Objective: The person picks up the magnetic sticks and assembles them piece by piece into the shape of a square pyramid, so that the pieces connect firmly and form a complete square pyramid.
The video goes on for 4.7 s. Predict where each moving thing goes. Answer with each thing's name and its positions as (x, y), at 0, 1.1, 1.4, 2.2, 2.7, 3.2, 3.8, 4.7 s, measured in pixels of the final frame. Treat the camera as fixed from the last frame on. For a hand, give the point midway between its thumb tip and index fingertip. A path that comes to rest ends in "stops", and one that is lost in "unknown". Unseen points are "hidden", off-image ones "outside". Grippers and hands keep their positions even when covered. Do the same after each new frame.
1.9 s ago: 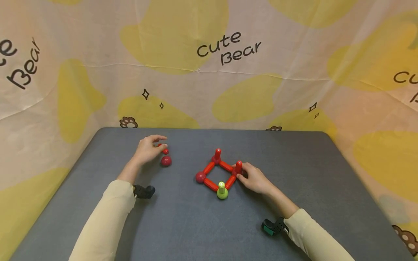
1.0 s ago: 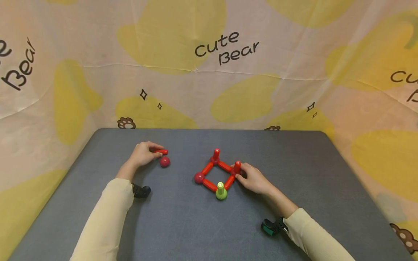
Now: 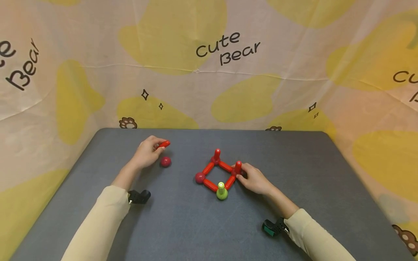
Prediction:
red magnetic stick: (164, 144) (194, 164) (199, 168) (201, 171) (201, 172) (203, 178) stops
left hand: (163, 146) (193, 168) (198, 171) (199, 175) (199, 179) (201, 185) (203, 186) (203, 180)
right hand: (232, 172) (232, 172) (232, 172) (235, 171) (234, 170) (230, 164) (231, 160) (229, 183)

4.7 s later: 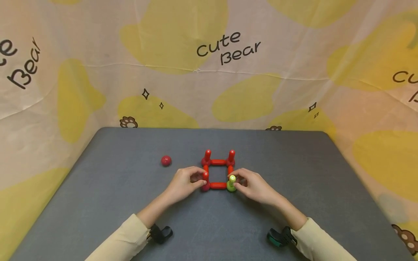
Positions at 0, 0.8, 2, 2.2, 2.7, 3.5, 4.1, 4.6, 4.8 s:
left hand: (204, 179) (210, 175) (201, 155) (204, 154) (206, 154) (210, 161) stops
right hand: (229, 182) (223, 175) (232, 156) (230, 155) (228, 156) (223, 161) (222, 164) (222, 163) (224, 161)

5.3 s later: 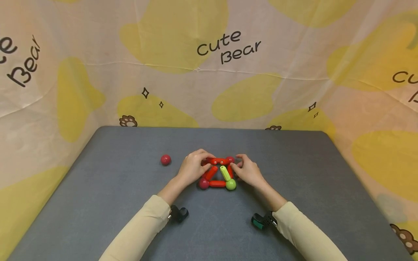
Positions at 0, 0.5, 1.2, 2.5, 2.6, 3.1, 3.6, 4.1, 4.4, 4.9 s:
red magnetic ball: (166, 159) (166, 159) hidden (170, 159) (173, 159) (194, 156) (213, 157) (218, 162) stops
left hand: (210, 162) (209, 162) (177, 151) (170, 159) (173, 158) (193, 156) (212, 159) (218, 162) stops

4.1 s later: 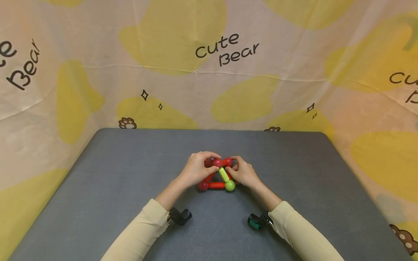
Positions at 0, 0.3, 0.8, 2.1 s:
left hand: (217, 164) (217, 164) (214, 164) (200, 179)
right hand: (226, 164) (226, 164) (227, 164) (229, 179)

